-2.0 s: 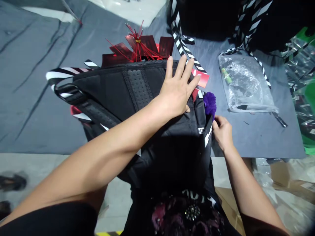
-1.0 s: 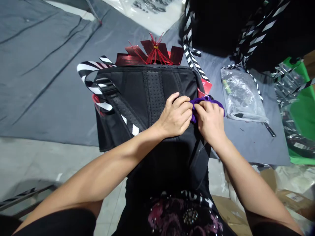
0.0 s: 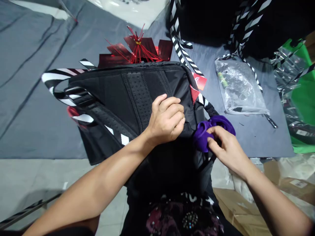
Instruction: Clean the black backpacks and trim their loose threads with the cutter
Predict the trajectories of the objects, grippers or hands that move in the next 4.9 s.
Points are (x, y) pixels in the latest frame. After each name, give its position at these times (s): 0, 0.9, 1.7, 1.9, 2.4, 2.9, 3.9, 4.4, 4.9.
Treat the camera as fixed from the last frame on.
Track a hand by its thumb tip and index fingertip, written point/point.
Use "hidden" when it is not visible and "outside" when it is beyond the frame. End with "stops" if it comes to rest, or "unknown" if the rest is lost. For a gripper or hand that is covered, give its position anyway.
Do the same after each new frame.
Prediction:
black backpack with striped straps: (145, 125) (143, 128) (149, 124) (150, 122) (153, 123) (137, 182) (180, 182) (180, 161) (184, 186)
purple cleaning cloth: (213, 131) (205, 113) (215, 116) (213, 115) (213, 115) (263, 137) (214, 120) (191, 100) outside
left hand: (182, 119)/(183, 120) (185, 118)/(184, 119) (189, 118)/(187, 114) (190, 120)/(192, 107) (190, 120)/(182, 112) (222, 219)/(186, 200) (190, 149)/(179, 127) (177, 124)/(179, 110) (189, 139)/(191, 115)
right hand: (209, 138)/(206, 137) (192, 108)/(200, 90) (223, 103)/(221, 102) (217, 104)/(218, 104) (219, 104)/(217, 105) (285, 129)/(254, 134) (188, 115)/(191, 111) (192, 93)/(195, 99) unknown

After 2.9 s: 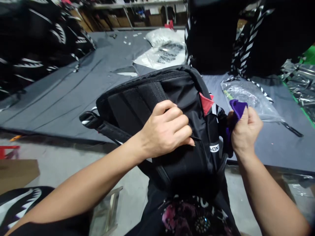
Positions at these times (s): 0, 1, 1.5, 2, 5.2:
black backpack with striped straps: (165, 128) (189, 164) (190, 150) (189, 154) (181, 145)
purple cleaning cloth: (235, 117) (210, 115) (196, 105) (285, 115) (224, 130)
left hand: (198, 140)/(184, 135) (193, 132)/(186, 117) (188, 121)/(189, 113) (192, 122)/(192, 108) (193, 143)/(188, 143)
right hand: (241, 108)/(232, 117) (193, 112)/(196, 111) (196, 101)/(199, 105) (305, 81)/(309, 97) (208, 136)/(202, 133)

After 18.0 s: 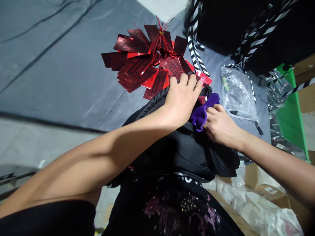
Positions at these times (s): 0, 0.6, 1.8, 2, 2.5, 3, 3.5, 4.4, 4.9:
purple cleaning cloth: (203, 113) (207, 107) (208, 112) (216, 114) (204, 108) stops
left hand: (196, 106)/(203, 81) (191, 98)/(200, 81) (195, 108)/(202, 83) (191, 107)/(201, 84) (193, 105)/(200, 84) (191, 99)/(199, 83) (192, 104)/(200, 83) (191, 100)/(198, 84) (190, 99)/(198, 84)
right hand: (204, 126)/(203, 129) (192, 139)/(196, 129) (210, 128)/(203, 123) (222, 128)/(218, 122) (196, 131)/(193, 123) (196, 131)/(192, 123) (197, 131)/(193, 125) (194, 134)/(190, 120) (193, 135)/(191, 119)

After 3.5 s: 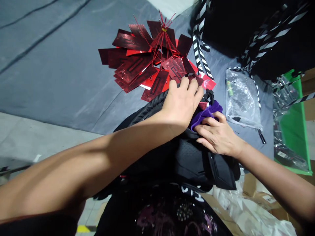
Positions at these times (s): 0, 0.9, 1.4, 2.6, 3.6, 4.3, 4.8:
left hand: (192, 110)/(202, 88) (192, 106)/(201, 88) (190, 105)/(200, 88) (192, 106)/(200, 89) (202, 112)/(203, 89) (195, 104)/(201, 88) (192, 100)/(199, 87)
right hand: (197, 141)/(193, 132) (193, 144)/(190, 127) (191, 145)/(190, 125) (193, 143)/(190, 127) (191, 139)/(189, 126) stops

